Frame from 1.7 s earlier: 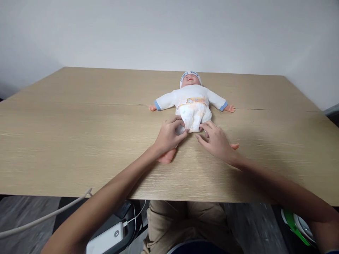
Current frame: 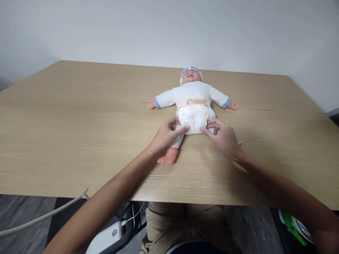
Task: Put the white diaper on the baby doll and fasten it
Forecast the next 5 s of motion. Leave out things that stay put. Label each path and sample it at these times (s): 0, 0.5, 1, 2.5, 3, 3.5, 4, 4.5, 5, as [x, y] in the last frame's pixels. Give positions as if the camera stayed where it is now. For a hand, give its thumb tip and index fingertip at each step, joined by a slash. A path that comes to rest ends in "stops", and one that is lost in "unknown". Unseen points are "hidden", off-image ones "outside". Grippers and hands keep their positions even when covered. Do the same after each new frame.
left hand: [191, 127]/[187, 125] [192, 127]/[191, 126] [194, 125]/[193, 126] [190, 134]/[188, 124] [191, 126]/[188, 127] [189, 121]/[189, 121] [189, 121]/[190, 121] [193, 134]/[189, 121] [191, 133]/[189, 123]
right hand: [201, 128]/[205, 127] [201, 128]/[207, 128] [198, 126]/[203, 131] [198, 134]/[200, 131] [198, 131]/[202, 131] [199, 131]/[204, 132] [199, 130]/[209, 133] [198, 137]/[201, 130] [199, 134]/[203, 132]

